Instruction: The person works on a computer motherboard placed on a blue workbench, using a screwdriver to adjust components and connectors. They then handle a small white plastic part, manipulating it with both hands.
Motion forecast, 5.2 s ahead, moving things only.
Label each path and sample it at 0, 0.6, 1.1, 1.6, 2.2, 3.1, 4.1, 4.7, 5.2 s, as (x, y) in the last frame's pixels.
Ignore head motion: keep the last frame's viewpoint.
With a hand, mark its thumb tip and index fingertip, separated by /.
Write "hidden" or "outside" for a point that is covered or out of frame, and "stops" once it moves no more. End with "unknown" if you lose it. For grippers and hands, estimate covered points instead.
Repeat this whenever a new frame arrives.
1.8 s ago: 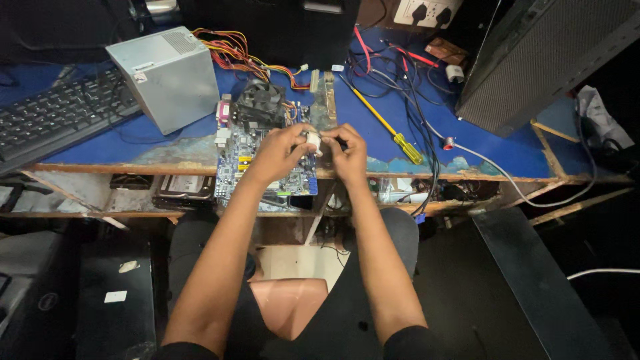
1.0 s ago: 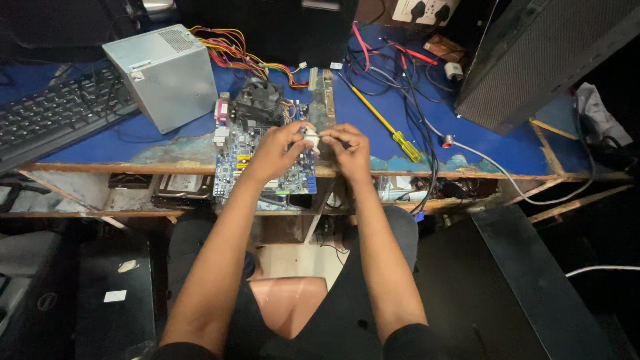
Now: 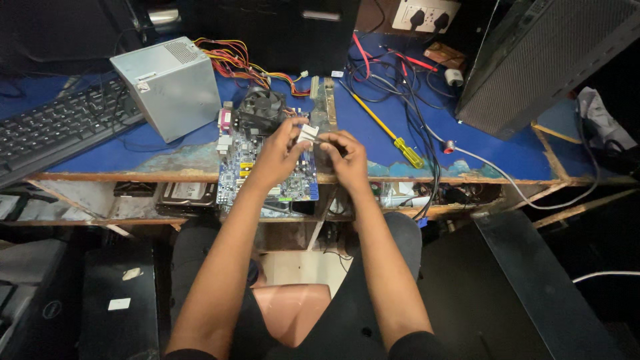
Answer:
left hand: (310, 145)/(306, 122) (314, 151)/(310, 127) (312, 155)/(313, 132) (313, 154)/(311, 136) stops

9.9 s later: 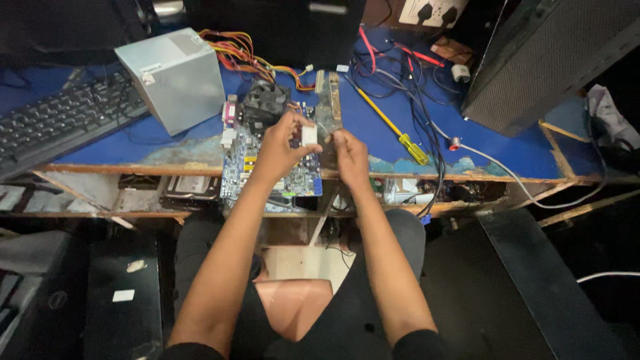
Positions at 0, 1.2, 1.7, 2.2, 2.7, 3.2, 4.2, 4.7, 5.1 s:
metal tweezers: (328, 132) (336, 131) (333, 136) (330, 141) (333, 137) (332, 138) (340, 134) (344, 133) (348, 133)
left hand: (323, 149)/(310, 126) (317, 143)/(317, 123) (318, 145)/(315, 125) (315, 143)/(314, 123) (317, 147)/(317, 126) (315, 145)/(316, 124) (316, 145)/(315, 122) (316, 146)/(305, 106) (316, 144)/(314, 111)
right hand: (335, 134)/(329, 140) (338, 131)/(337, 131) (331, 138)/(331, 135) (329, 140)/(327, 139) (332, 139)/(331, 137) (332, 139)/(331, 138) (340, 134)/(338, 130) (336, 140)/(334, 136) (337, 135)/(340, 125)

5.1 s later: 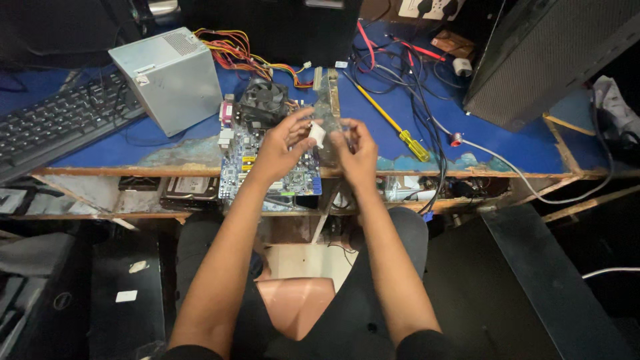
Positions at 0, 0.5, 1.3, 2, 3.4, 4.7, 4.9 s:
small white plastic part: (317, 134) (336, 145) hidden hidden (338, 144) stops
metal tweezers: (347, 131) (353, 130) hidden hidden (387, 107) (357, 116) (363, 116)
left hand: (315, 142)/(312, 110) (304, 128)/(314, 110) (263, 126)/(333, 117) (278, 137)/(335, 124) (222, 121)/(212, 106) (235, 128)/(227, 119) (238, 127)/(227, 120)
right hand: (336, 133)/(339, 123) (344, 135)/(350, 132) (343, 116)/(342, 111) (318, 152)/(314, 139) (391, 117)/(393, 105) (371, 134)/(375, 124) (381, 137)/(385, 122)

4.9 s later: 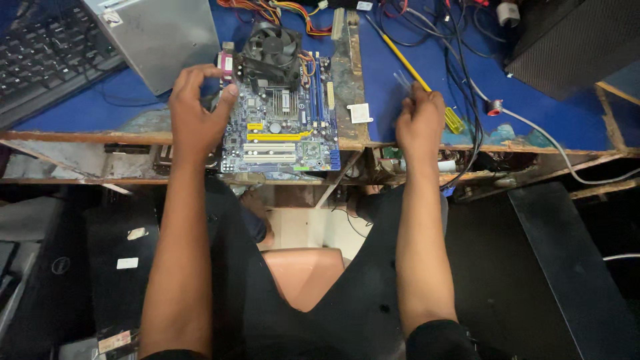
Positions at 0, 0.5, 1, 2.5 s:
small white plastic part: (359, 113) (359, 113) (346, 102) (325, 132)
metal tweezers: (404, 84) (413, 110) stops
left hand: (236, 87)/(221, 77) (234, 91)/(222, 79) (229, 91)/(223, 77) (316, 127)/(312, 119)
right hand: (409, 103)/(416, 85) (371, 122)/(374, 98) (352, 116)/(352, 91) (338, 139)/(329, 126)

